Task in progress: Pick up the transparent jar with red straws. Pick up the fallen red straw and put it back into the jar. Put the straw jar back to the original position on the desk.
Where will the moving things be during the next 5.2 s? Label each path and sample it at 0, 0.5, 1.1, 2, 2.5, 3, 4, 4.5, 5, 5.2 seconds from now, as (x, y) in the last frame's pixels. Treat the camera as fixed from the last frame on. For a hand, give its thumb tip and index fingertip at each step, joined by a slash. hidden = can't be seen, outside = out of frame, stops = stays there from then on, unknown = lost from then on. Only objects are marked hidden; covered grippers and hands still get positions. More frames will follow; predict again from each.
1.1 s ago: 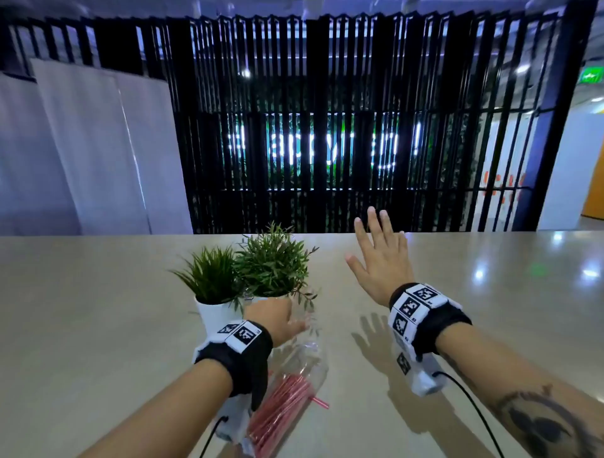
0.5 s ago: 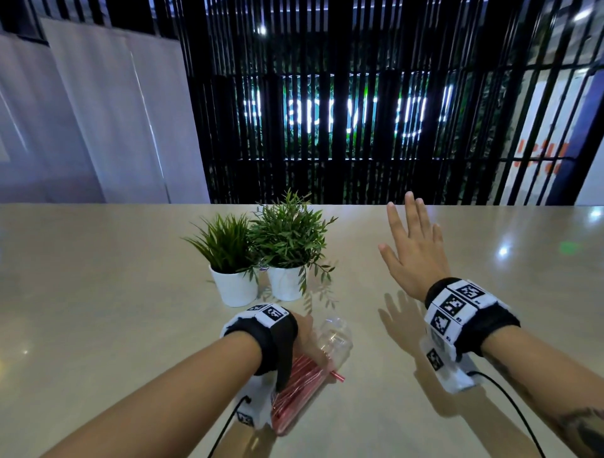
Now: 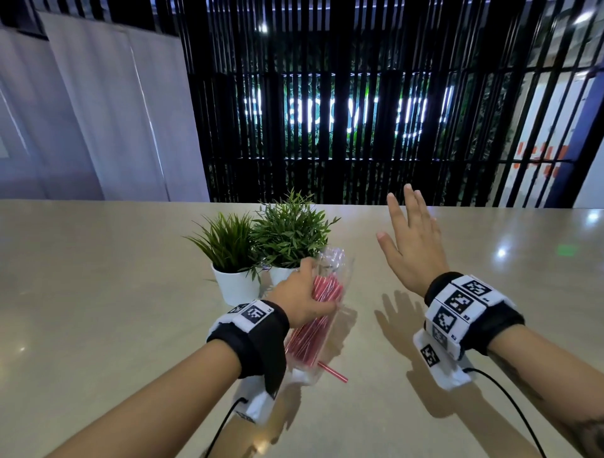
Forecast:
transparent jar with red straws: (317, 314) (309, 265) (282, 264) (252, 305) (257, 303) (288, 287) (305, 250) (320, 252) (356, 261) (363, 263)
single red straw: (327, 368) (327, 368) (327, 368) (311, 356) (317, 343) (351, 177) hidden hidden hidden hidden
left hand: (344, 308)/(325, 264) (334, 261)/(305, 213) (311, 274)/(272, 222) (275, 319)/(247, 267) (281, 315)/(252, 266) (311, 305)/(286, 252) (341, 265)/(294, 211) (350, 271)/(313, 214) (369, 304)/(343, 237) (360, 293)/(349, 243)
right hand: (381, 229)/(391, 192) (316, 231)/(322, 218) (315, 227)/(315, 219) (324, 356)/(324, 353) (315, 339)/(323, 343) (357, 182)/(362, 176) (319, 160)/(310, 159) (316, 259)/(336, 221) (348, 266)/(364, 238) (354, 270)/(369, 244)

